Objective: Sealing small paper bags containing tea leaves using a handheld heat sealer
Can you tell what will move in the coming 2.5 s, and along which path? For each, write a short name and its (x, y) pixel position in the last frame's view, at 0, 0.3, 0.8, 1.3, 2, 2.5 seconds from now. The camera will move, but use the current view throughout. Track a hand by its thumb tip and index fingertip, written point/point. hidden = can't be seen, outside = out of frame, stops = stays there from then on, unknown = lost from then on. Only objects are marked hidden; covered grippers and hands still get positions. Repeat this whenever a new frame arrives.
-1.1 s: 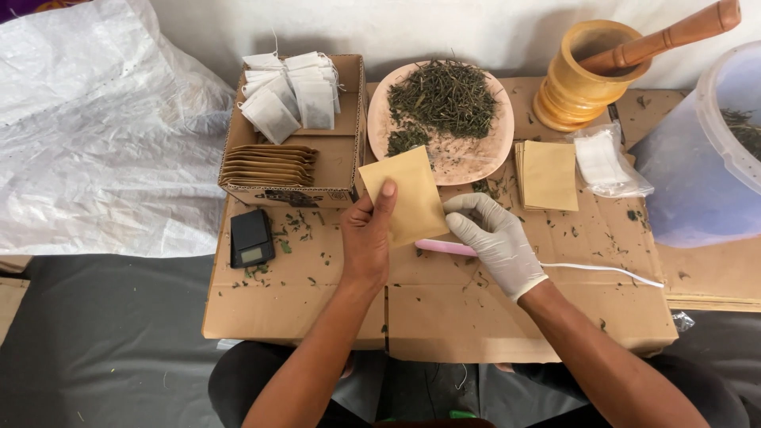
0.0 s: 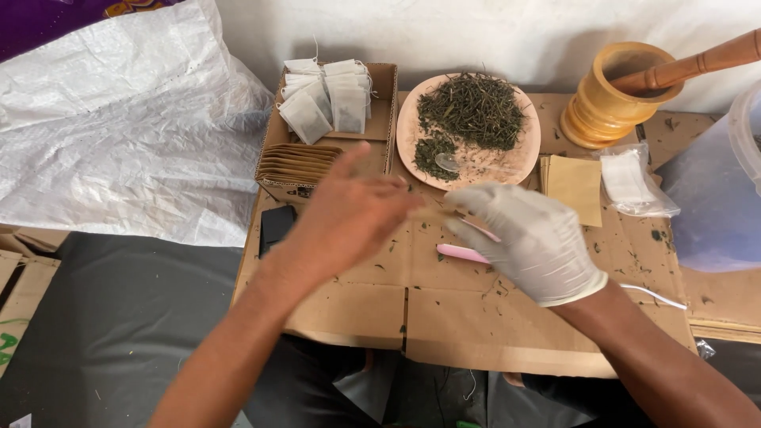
small brown paper bag: (426, 209) (323, 109) (325, 133) (319, 141) (317, 149) (317, 149)
left hand: (406, 219)/(422, 214) (300, 101)/(314, 92) (308, 122)/(322, 119) (301, 135)/(317, 132) (290, 98)/(306, 89) (296, 106)/(311, 105)
right hand: (450, 215)/(448, 201) (552, 206)/(549, 185) (580, 232)/(571, 220) (577, 232)/(569, 221) (573, 234)/(563, 224) (570, 238)/(561, 226)

